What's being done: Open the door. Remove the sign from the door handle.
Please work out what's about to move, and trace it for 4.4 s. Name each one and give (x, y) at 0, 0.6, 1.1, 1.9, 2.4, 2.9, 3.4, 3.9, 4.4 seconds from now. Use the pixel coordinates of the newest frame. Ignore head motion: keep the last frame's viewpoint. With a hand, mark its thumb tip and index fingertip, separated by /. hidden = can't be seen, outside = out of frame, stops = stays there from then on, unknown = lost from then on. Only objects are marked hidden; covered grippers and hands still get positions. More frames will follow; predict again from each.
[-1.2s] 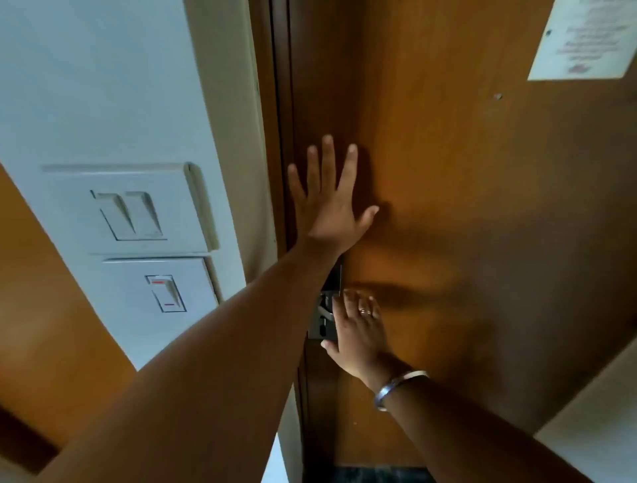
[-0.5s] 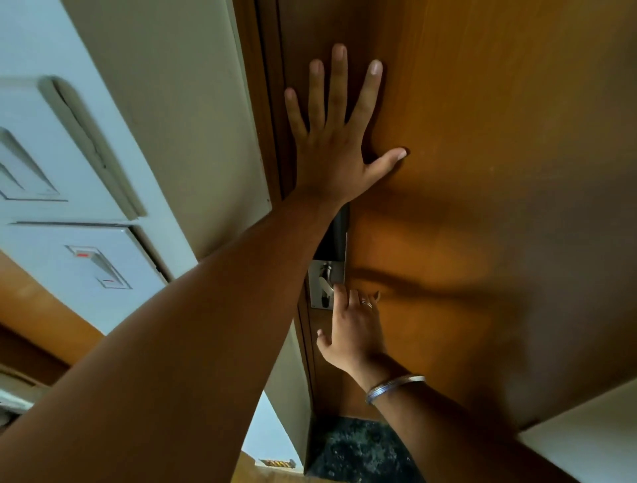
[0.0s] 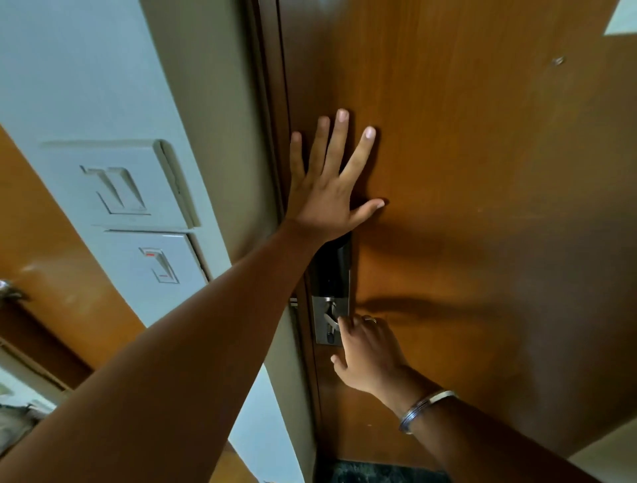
brown wooden door: (448, 229) (510, 259) (618, 304) hidden hidden hidden outside outside (565, 347)
white do-not-disturb sign: hidden hidden hidden outside outside outside outside (332, 437) (185, 394)
left hand: (381, 197)/(360, 128) (356, 277)/(374, 210) (272, 436)/(296, 327) outside outside outside outside (351, 417)/(358, 397) (140, 356)/(161, 334)
right hand: (329, 351)/(339, 323) (309, 426)/(349, 413) outside unknown

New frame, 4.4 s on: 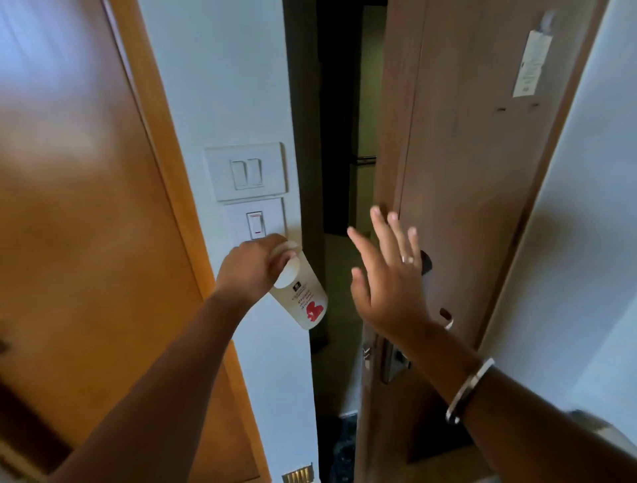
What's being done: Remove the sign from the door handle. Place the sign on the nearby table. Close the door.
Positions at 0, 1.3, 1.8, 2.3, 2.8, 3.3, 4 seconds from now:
brown wooden door: (458, 219) (514, 346) (514, 346) (514, 346) (514, 346) (405, 170) (399, 157)
white do-not-disturb sign: (301, 289) (545, 401) outside outside hidden hidden hidden
left hand: (293, 251)/(290, 248) (508, 352)/(487, 337) (579, 465)/(551, 445) (582, 469)/(561, 435) (467, 323)/(459, 292) (369, 222)/(358, 187) (351, 206)/(332, 169)
right hand: (359, 264)/(353, 227) (621, 425)/(625, 428) outside outside (507, 343)/(506, 318) (381, 217)/(387, 183) (367, 199)/(375, 165)

